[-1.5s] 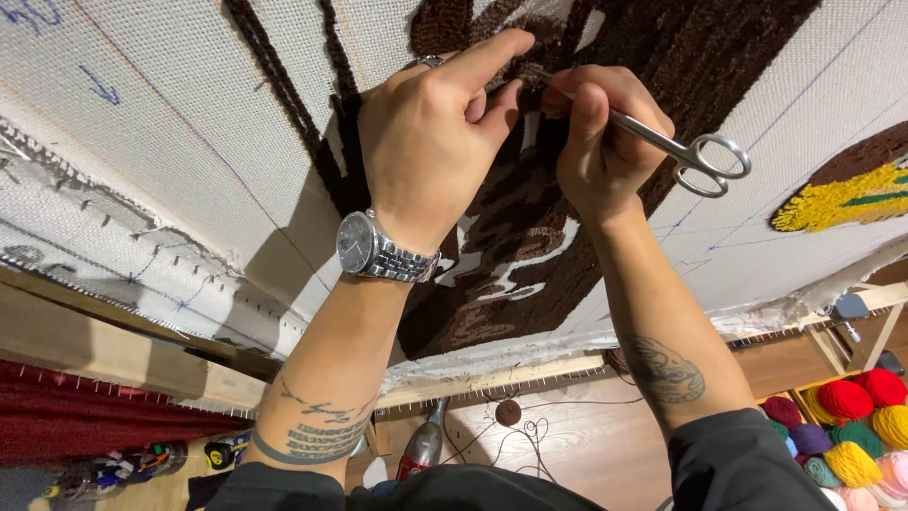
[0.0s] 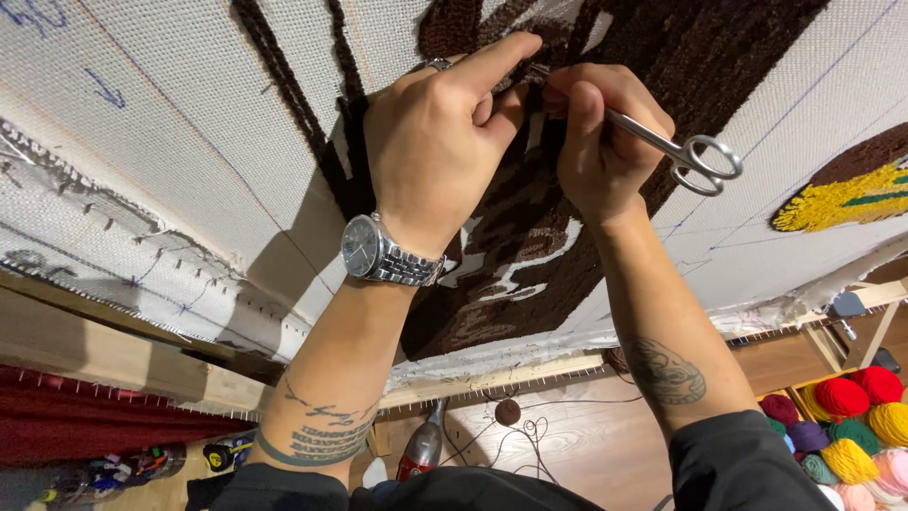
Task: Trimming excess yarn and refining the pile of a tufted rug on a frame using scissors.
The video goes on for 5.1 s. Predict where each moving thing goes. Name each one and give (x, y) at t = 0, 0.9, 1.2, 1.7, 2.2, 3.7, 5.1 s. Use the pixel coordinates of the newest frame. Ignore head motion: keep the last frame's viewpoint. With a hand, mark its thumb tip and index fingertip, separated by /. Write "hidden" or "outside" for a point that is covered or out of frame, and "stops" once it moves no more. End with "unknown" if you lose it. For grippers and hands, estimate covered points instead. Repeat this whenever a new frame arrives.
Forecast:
silver metal scissors: (657, 141) (636, 139) (674, 135) (625, 139) (654, 141) stops
right hand: (578, 86)/(566, 82) (565, 80)/(558, 81) (602, 87)/(580, 78) (554, 80)/(552, 76) (579, 85)/(566, 80) (580, 100)/(569, 88) (578, 95)/(565, 88)

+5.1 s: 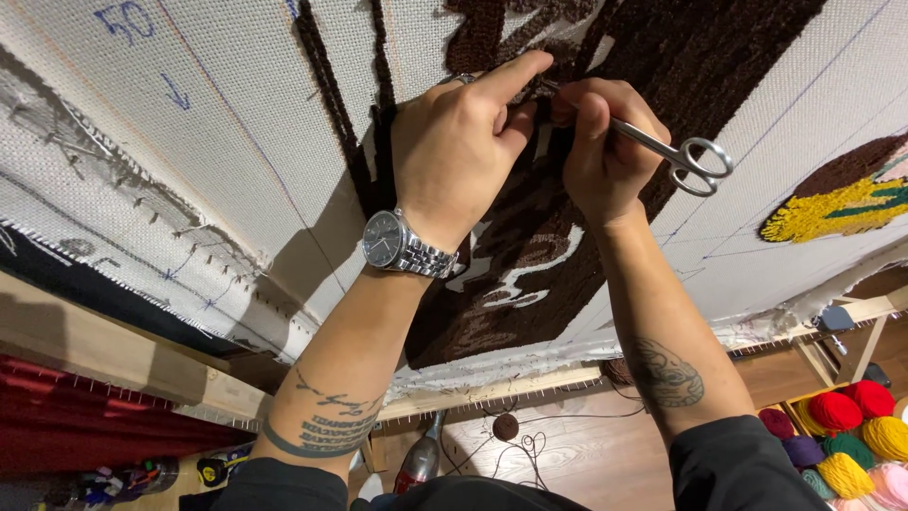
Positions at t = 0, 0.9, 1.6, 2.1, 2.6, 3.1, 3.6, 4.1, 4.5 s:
silver metal scissors: (651, 142) (626, 142) (633, 143) (642, 145) (645, 144) (645, 145) (637, 147) (665, 153) (681, 143)
left hand: (517, 115)/(544, 53) (515, 112)/(545, 46) (509, 111)/(540, 47) (512, 114)/(542, 48) (513, 115)/(541, 50) (510, 115)/(541, 49) (514, 114)/(544, 49) (515, 119)/(539, 57) (512, 133)/(548, 40)
right hand: (587, 98)/(573, 93) (563, 85)/(560, 84) (565, 89)/(560, 87) (573, 88)/(564, 90) (576, 93)/(566, 90) (576, 94)/(565, 91) (574, 95)/(566, 94) (599, 111)/(583, 104) (626, 105)/(599, 103)

